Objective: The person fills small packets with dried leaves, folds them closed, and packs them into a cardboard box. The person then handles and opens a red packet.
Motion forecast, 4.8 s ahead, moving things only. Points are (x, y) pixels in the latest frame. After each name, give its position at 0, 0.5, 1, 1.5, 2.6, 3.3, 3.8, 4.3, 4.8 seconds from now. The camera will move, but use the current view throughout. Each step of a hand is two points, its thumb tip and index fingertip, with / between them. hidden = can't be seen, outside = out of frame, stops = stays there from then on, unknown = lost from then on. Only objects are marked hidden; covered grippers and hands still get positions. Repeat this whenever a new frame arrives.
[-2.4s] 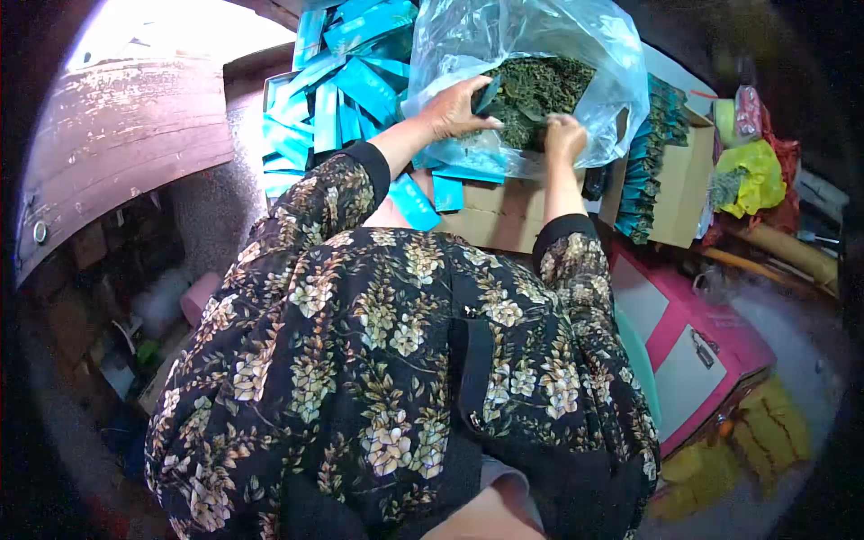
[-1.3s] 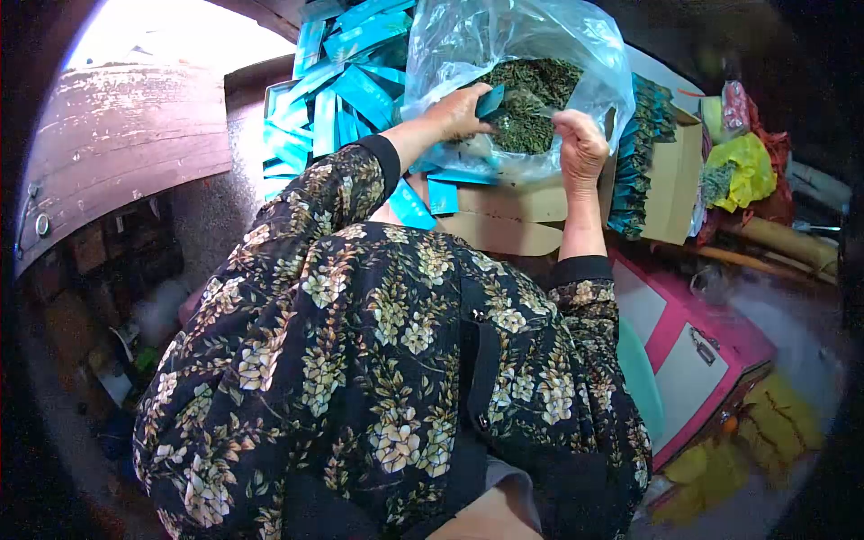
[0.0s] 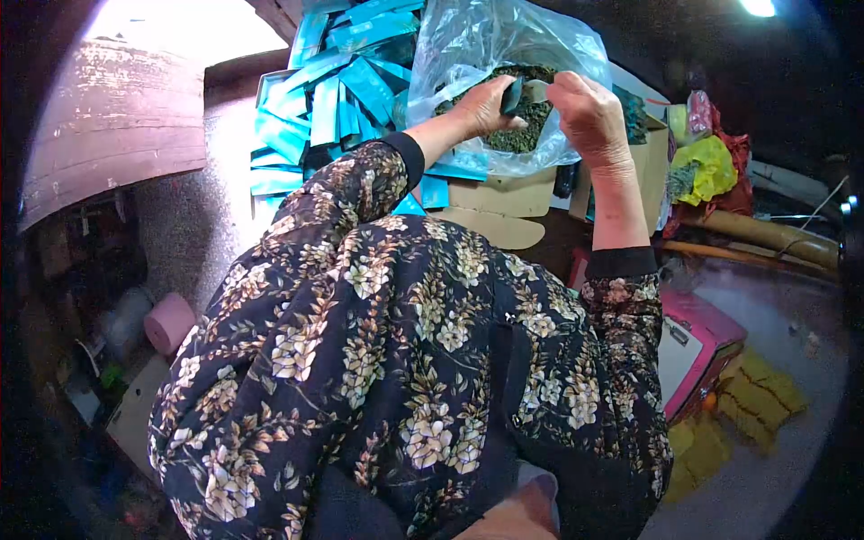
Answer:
clear plastic spoon: (537, 90) (542, 101) hidden hidden (510, 119) stops
teal foil packet: (512, 94) (498, 99) (507, 108) (505, 109) (555, 194) (563, 190) (581, 186) (572, 180) (599, 180)
left hand: (525, 128)/(519, 88) (513, 129)/(505, 86) (513, 128)/(506, 86) (512, 127)/(507, 84) (478, 146)/(494, 103) (479, 149)/(496, 107) (535, 195)/(566, 145) (544, 212)/(567, 165) (552, 190)/(565, 144)
right hand: (559, 99)/(559, 102) (570, 114)/(566, 108) (508, 130)/(514, 121) (510, 122)/(517, 123) (567, 205)/(570, 202) (575, 206)/(577, 201) (618, 189)/(612, 185) (605, 175)/(603, 171) (639, 194)/(639, 188)

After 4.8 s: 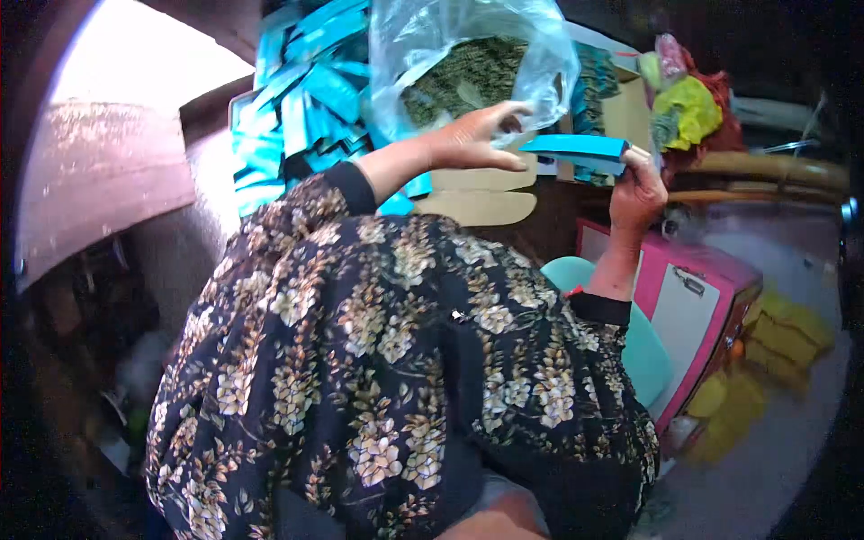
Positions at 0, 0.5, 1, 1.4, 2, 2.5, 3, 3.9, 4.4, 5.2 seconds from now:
teal foil packet: (574, 147) (661, 122) (624, 106) (626, 103) (629, 105) hidden hidden hidden hidden hidden
pink plastic stool: hidden hidden (546, 230) (546, 230) (546, 230) (505, 248) (479, 260) (468, 274) (478, 276) (490, 279)
red packet: (575, 292) (575, 292) (575, 292) (575, 292) (575, 292) (575, 292) (575, 292) (575, 292) (575, 292) (676, 254)
left hand: (521, 166)/(531, 113) (476, 179)/(484, 158) (482, 165)/(481, 150) (482, 158)/(483, 142) (482, 160)/(482, 145) (474, 167)/(456, 169) (413, 200)/(393, 201) (398, 224)/(397, 214) (423, 248)/(422, 240) (514, 250)/(510, 247)
right hand: (625, 157)/(623, 150) (686, 137)/(685, 133) (636, 100)/(634, 98) (636, 102)/(634, 93) (643, 107)/(640, 91) (667, 169)/(688, 153) (518, 273)/(523, 257) (476, 295)/(478, 288) (495, 301)/(495, 298) (594, 256)/(598, 265)

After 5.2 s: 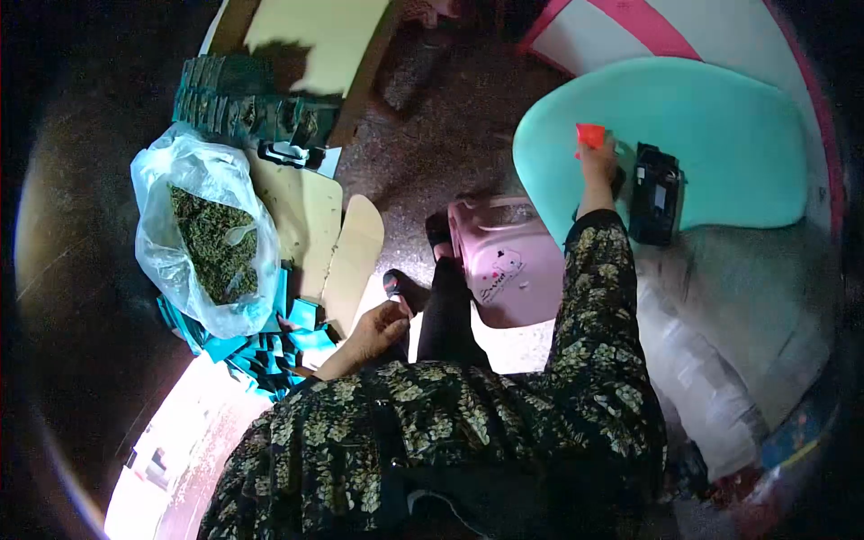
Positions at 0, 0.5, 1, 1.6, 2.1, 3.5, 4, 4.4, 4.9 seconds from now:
red packet: (590, 138) (592, 135) (577, 157) (359, 309) (176, 361) (192, 363) (230, 370) (259, 386) (273, 371)
left hand: (405, 323)/(406, 317) (414, 307)/(414, 300) (453, 270)/(449, 253) (374, 292)/(387, 276) (214, 334)/(229, 309) (220, 328)/(242, 318) (243, 350)/(255, 327) (277, 348)/(288, 323) (296, 342)/(306, 300)
right hand: (584, 139)/(606, 139) (581, 138)/(585, 141) (584, 166)/(585, 170) (408, 286)/(408, 276) (215, 350)/(187, 349) (224, 374)/(208, 355) (251, 340)/(259, 342) (278, 382)/(291, 371) (303, 374)/(310, 354)

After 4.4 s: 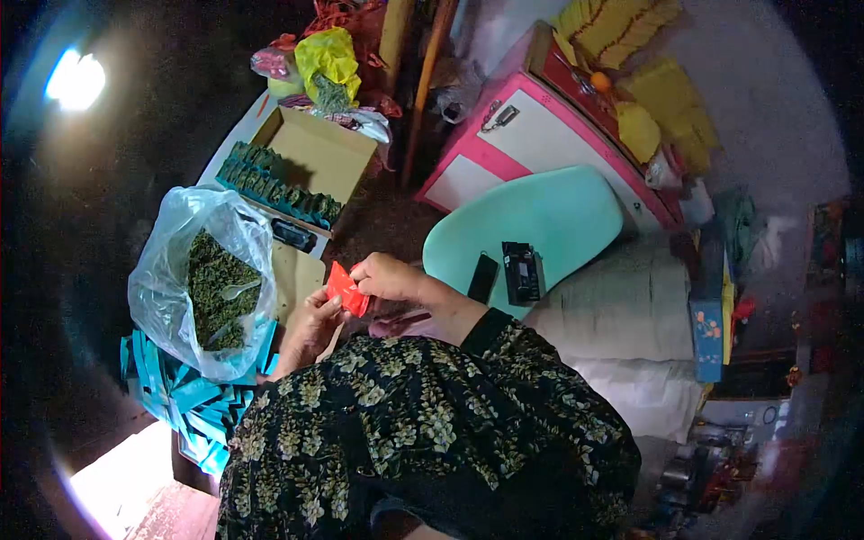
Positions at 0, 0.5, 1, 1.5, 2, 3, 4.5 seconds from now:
red packet: (347, 290) (355, 283) (358, 296) (346, 312) (345, 322) (327, 322) (308, 326)
left hand: (338, 296)/(343, 287) (352, 293)/(356, 276) (356, 305)/(360, 289) (344, 320)/(344, 299) (339, 332)/(337, 318) (327, 338)/(328, 314) (313, 337)/(315, 316)
right hand: (355, 293)/(355, 298) (365, 295)/(367, 288) (373, 311)/(375, 303) (364, 324)/(362, 319) (365, 332)/(365, 328) (341, 335)/(343, 328) (327, 319)/(330, 315)

